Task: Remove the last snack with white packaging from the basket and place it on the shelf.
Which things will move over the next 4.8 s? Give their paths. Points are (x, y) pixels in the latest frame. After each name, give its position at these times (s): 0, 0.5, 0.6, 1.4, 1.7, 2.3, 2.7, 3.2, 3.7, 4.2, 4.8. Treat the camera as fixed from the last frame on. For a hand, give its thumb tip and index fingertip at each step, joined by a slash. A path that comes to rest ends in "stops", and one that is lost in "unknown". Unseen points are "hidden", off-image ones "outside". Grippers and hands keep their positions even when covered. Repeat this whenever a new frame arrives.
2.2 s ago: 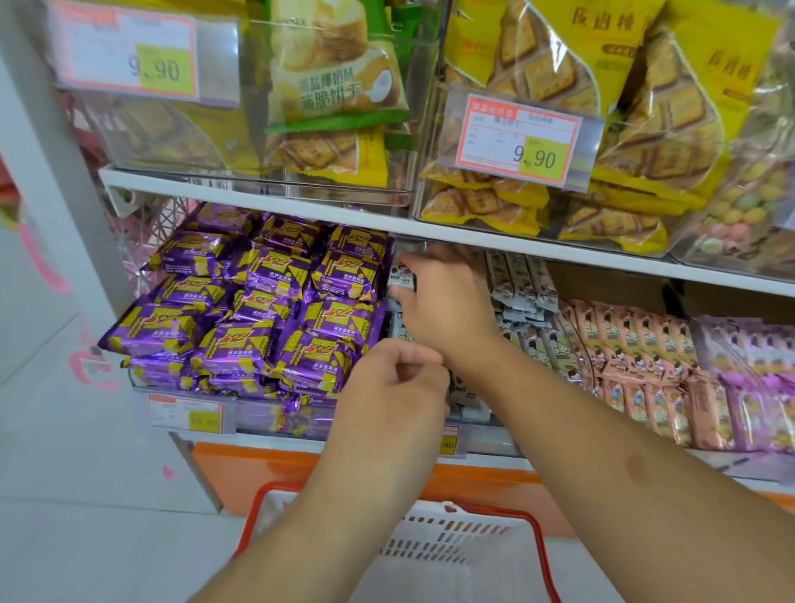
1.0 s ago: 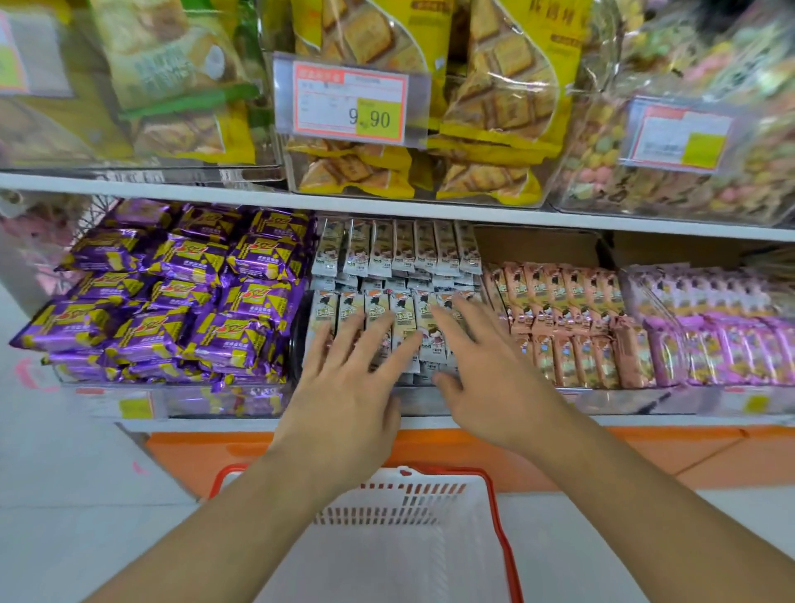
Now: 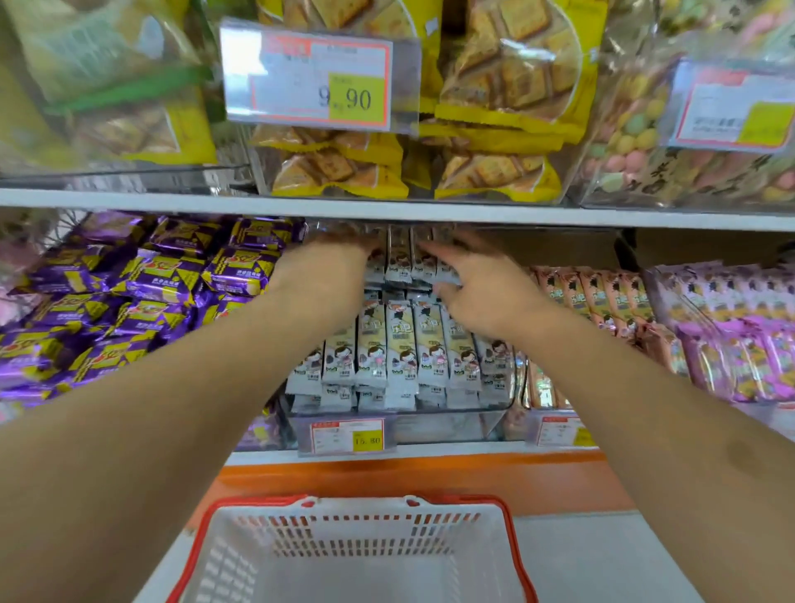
left hand: (335, 281)/(384, 236) (350, 288)/(379, 242) (343, 291)/(378, 240) (395, 411)/(365, 330) (375, 409)/(367, 338) (329, 406)/(359, 350) (406, 470)/(422, 409) (403, 457)/(418, 388) (380, 445)/(376, 428) (384, 438)/(376, 410) (414, 449)/(409, 397)
right hand: (440, 283)/(420, 235) (427, 282)/(418, 233) (429, 283)/(418, 234) (421, 375)/(422, 314) (408, 385)/(420, 313) (412, 396)/(412, 309) (426, 389)/(428, 312) (451, 391)/(443, 308) (456, 387)/(456, 304) (453, 387)/(452, 307) (459, 391)/(460, 310)

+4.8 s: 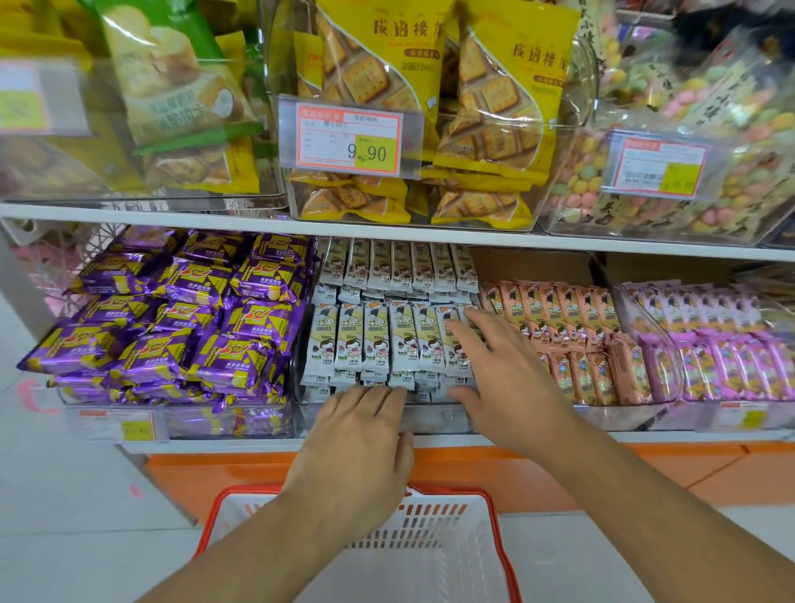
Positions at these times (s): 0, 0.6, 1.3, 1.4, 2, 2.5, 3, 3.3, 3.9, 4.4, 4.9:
left hand: (411, 430)/(406, 388) (419, 427)/(420, 404) (159, 398)/(156, 318) (144, 406)/(129, 314) (186, 433)/(156, 330) (177, 345)/(172, 291) (204, 311)/(201, 278) (191, 270)/(183, 227) (210, 267)/(202, 230) (186, 272)/(191, 234) (100, 414)/(126, 352)
right hand: (449, 385)/(451, 315) (441, 376)/(446, 316) (218, 371)/(237, 305) (201, 369)/(227, 303) (235, 384)/(227, 327) (241, 343)/(247, 291) (243, 301)/(249, 257) (233, 259)/(257, 221) (226, 244)/(258, 218) (213, 258)/(243, 225) (231, 380)/(213, 340)

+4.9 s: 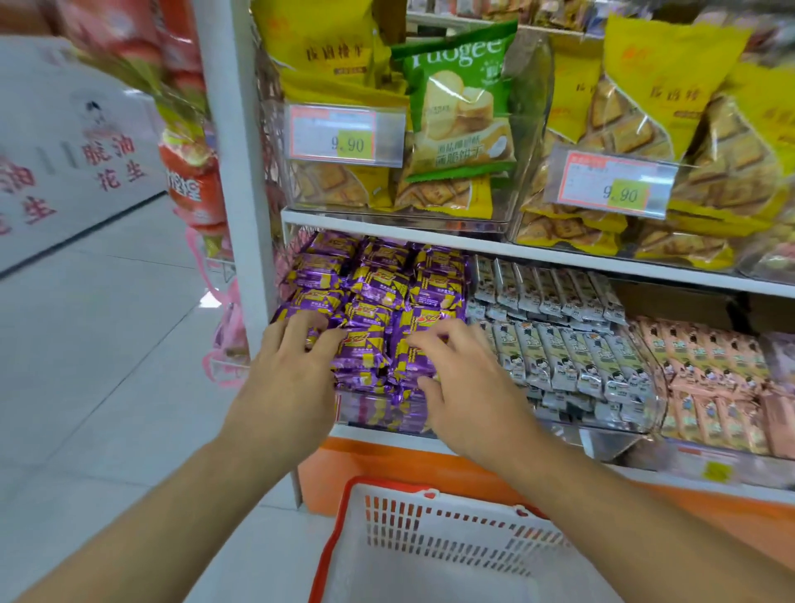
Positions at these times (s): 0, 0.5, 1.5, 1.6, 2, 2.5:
left hand: (311, 390)/(333, 340) (336, 398)/(355, 346) (549, 418)/(558, 368) (590, 400)/(587, 349) (583, 378)/(576, 335) (550, 307)/(537, 272)
right hand: (422, 377)/(409, 340) (411, 373)/(406, 335) (592, 394)/(600, 334) (593, 376)/(589, 334) (598, 365)/(590, 323) (560, 306)/(555, 275)

